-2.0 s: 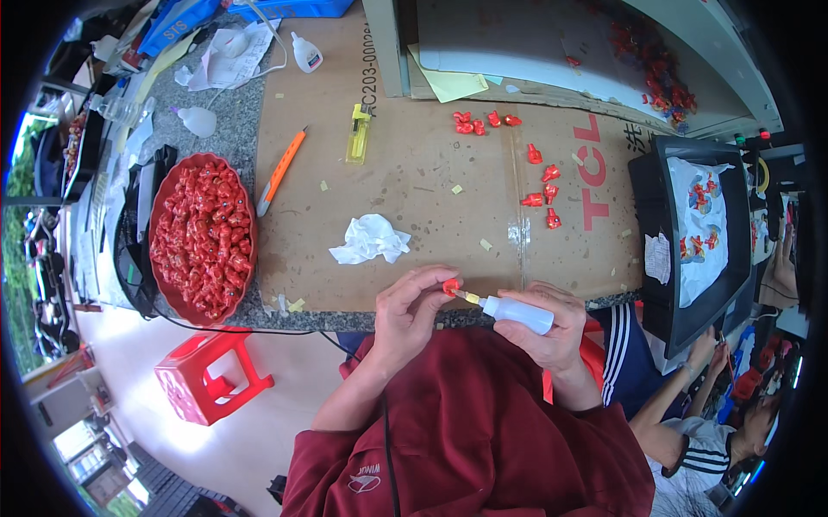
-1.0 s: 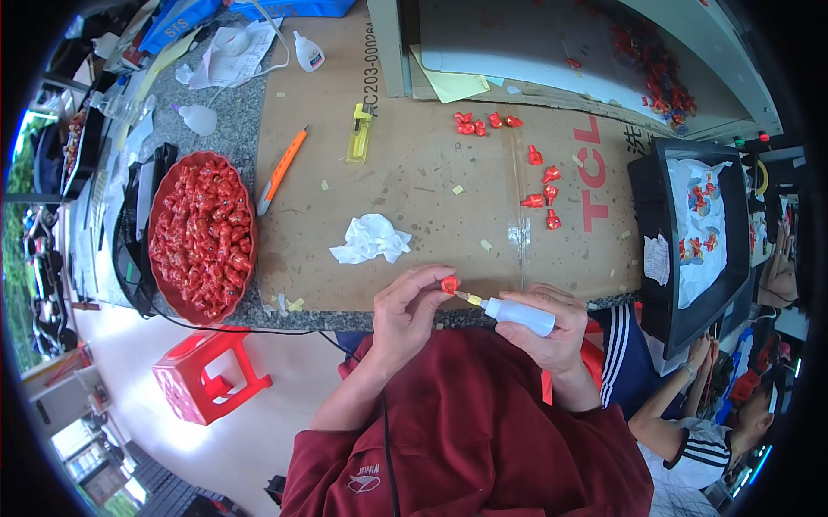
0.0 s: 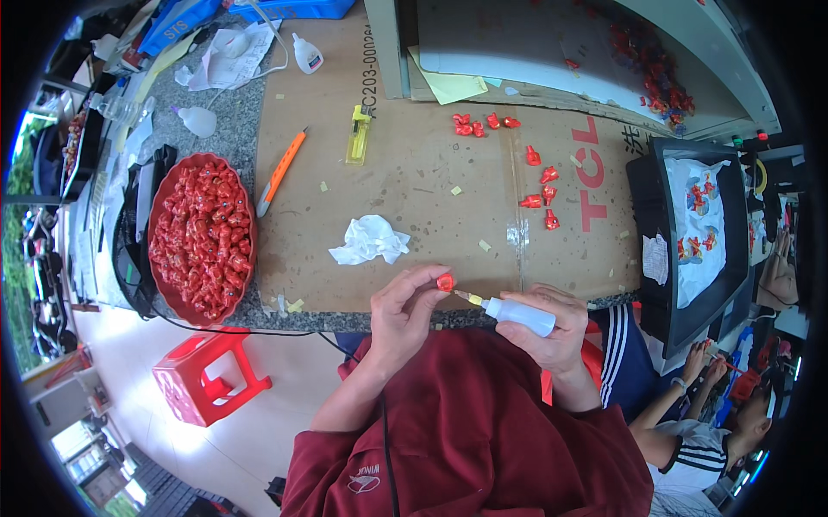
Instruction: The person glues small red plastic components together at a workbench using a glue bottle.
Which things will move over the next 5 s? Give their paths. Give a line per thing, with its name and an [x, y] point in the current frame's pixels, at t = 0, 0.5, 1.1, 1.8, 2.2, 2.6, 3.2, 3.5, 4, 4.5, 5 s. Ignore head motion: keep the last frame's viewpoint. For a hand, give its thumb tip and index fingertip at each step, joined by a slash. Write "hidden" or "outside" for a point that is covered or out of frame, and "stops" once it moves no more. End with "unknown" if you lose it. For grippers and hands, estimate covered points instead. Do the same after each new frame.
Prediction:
white glue bottle with yellow nozzle: [520, 314] [522, 313] [525, 310] [523, 311] [531, 303] [466, 225] [452, 220] stops
small red plastic socket piece: [445, 283] [445, 282] [450, 286] [454, 290] [451, 287] [428, 284] [427, 285] [439, 289] [465, 299] [462, 302] [465, 318]
small red plastic plug piece: [477, 129] [477, 129] [477, 129] [477, 129] [477, 129] [477, 129] [482, 131] [495, 234] [486, 295] [481, 302] [477, 318]
left hand: [438, 287]/[442, 269] [438, 287]/[442, 268] [442, 291]/[448, 270] [447, 294]/[454, 270] [443, 292]/[451, 271] [427, 293]/[428, 273] [426, 296]/[427, 273] [437, 298]/[440, 275] [464, 309]/[473, 281] [459, 309]/[466, 288] [459, 318]/[465, 314]
right hand: [496, 329]/[507, 294] [496, 326]/[508, 292] [501, 321]/[513, 289] [499, 322]/[512, 289] [505, 318]/[516, 282] [457, 236]/[463, 207] [491, 140]/[489, 121] [507, 232]/[500, 229] [497, 297]/[496, 287] [490, 307]/[488, 288] [480, 324]/[487, 310]

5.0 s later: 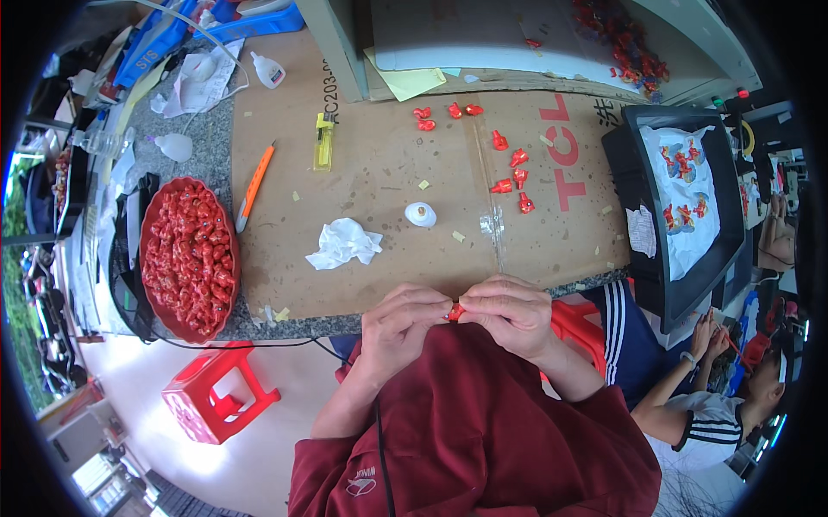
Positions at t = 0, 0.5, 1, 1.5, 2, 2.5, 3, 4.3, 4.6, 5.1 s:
white glue bottle with yellow nozzle: [420, 215] [420, 215] [420, 215] [528, 235] [536, 244] [476, 265] [502, 307] hidden [505, 304] [508, 307]
small red plastic socket piece: [449, 311] [439, 311] [210, 254] [229, 237] [251, 219] stops
small red plastic plug piece: [458, 310] [448, 310] [210, 247] [230, 229] [252, 210] stops
small red plastic socket piece: [499, 141] [499, 141] [499, 141] [499, 141] [462, 243] [448, 293] [431, 286] stops
left hand: [441, 312]/[445, 308] [430, 313]/[434, 308] [221, 277]/[202, 268] [474, 157]/[487, 138] [459, 247]/[460, 239] [450, 299]/[445, 278] [428, 291]/[426, 274] stops
right hand: [462, 316]/[466, 302] [450, 318]/[454, 306] [438, 235]/[452, 198] [510, 247]/[519, 218] [513, 253]/[516, 225] [457, 274]/[459, 248] [481, 320]/[491, 283] unknown

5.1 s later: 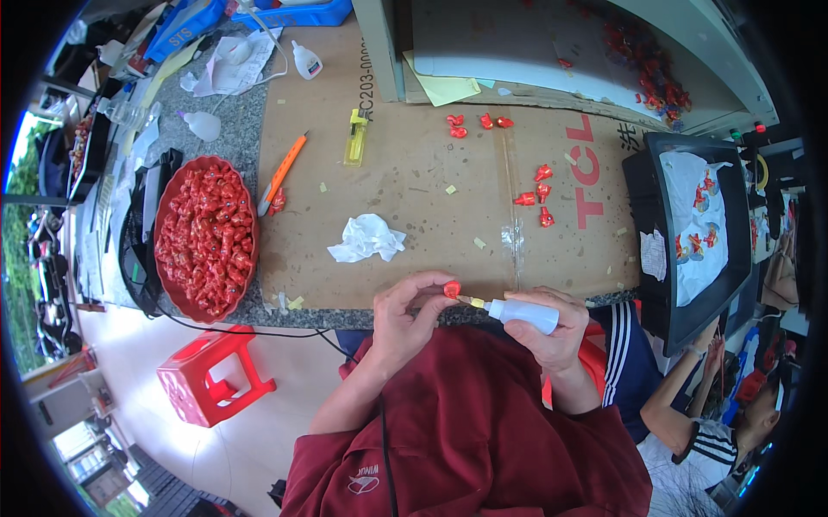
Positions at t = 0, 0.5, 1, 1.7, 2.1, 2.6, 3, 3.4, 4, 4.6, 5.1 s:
white glue bottle with yellow nozzle: [524, 314] [523, 310] [529, 304] [487, 225] [443, 195] [443, 195] [443, 195] [443, 195] [443, 195] [443, 195] [487, 209]
small red plastic socket piece: [452, 290] [449, 287] [451, 289] [441, 288] [431, 286] [438, 287] [468, 296] [469, 305] [462, 310] [304, 263] hidden
small red plastic plug piece: [458, 132] [458, 132] [458, 132] [458, 132] [458, 132] [475, 149] [478, 289] [478, 298] [470, 304] [308, 254] hidden
left hand: [447, 295]/[447, 279] [446, 294]/[445, 278] [448, 295]/[447, 278] [438, 298]/[435, 282] [430, 297]/[428, 279] [437, 298]/[432, 280] [467, 303]/[463, 284] [468, 310]/[467, 294] [459, 315]/[457, 300] [311, 275]/[296, 262] [425, 228]/[426, 203]
right hand: [503, 324]/[511, 294] [503, 322]/[511, 292] [505, 314]/[516, 285] [476, 236]/[481, 208] [453, 203]/[455, 180] [477, 163]/[473, 156] [489, 289]/[483, 280] [483, 300]/[480, 291] [472, 306]/[468, 297] [470, 273]/[472, 247] [480, 222]/[489, 194]

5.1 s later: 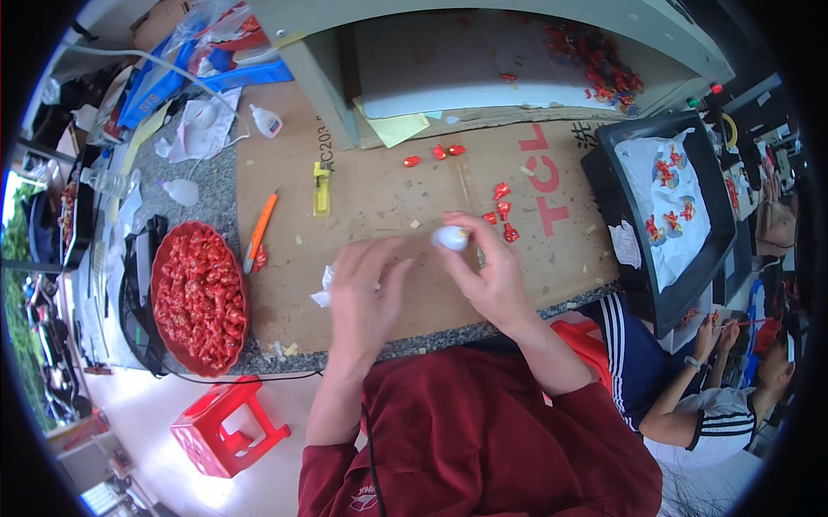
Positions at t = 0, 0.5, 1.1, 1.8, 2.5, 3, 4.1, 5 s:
white glue bottle with yellow nozzle: [450, 238] [549, 261] [466, 301] [495, 329] [492, 331] [492, 330] [496, 331] [496, 324]
small red plastic socket piece: [489, 218] [497, 235] [432, 314] [426, 321] stops
left hand: [397, 264]/[394, 241] [484, 243]/[483, 230] [436, 324]/[433, 304] [424, 326]/[424, 309] [425, 327]/[427, 309] [427, 327]/[429, 309] [422, 322]/[421, 306] [427, 325]/[427, 303]
right hand: [449, 250]/[452, 222] [530, 269]/[537, 245] [454, 316]/[456, 285] [480, 345]/[485, 310] [478, 347]/[482, 313] [478, 347]/[482, 312] [481, 347]/[483, 316] [483, 337]/[487, 306]

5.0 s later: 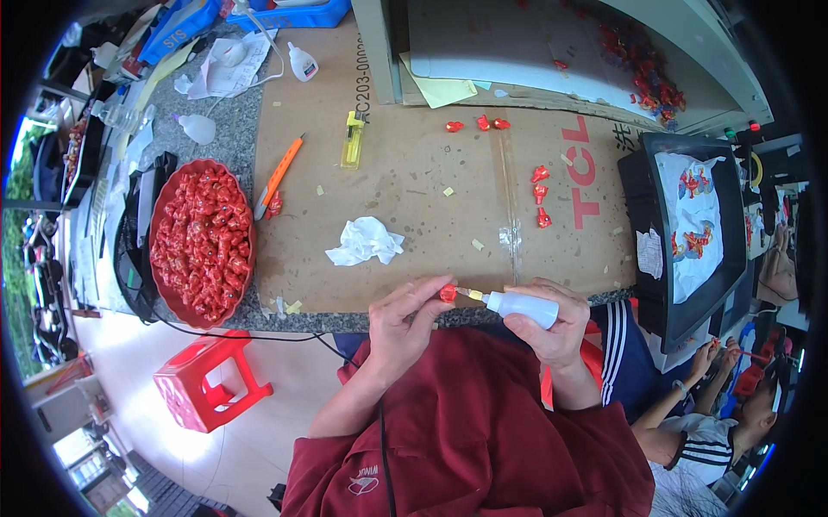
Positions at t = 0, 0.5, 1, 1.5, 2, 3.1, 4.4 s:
white glue bottle with yellow nozzle: [521, 308] [519, 311] [518, 270] [453, 218] stops
small red plastic socket piece: [448, 293] [448, 293] [443, 295] [425, 288] [431, 294] [467, 309] [459, 316]
small red plastic plug piece: [453, 127] [453, 127] [453, 127] [453, 127] [463, 138] [479, 309] [469, 310]
left hand: [443, 300]/[448, 276] [446, 301]/[448, 275] [444, 304]/[442, 280] [428, 300]/[425, 277] [430, 303]/[429, 280] [463, 318]/[472, 291] [449, 318]/[455, 306]
right hand: [502, 320]/[512, 288] [499, 325]/[508, 292] [500, 285]/[509, 253] [462, 227]/[467, 198] [466, 149]/[469, 138] [484, 321]/[484, 297] [475, 318]/[470, 302]

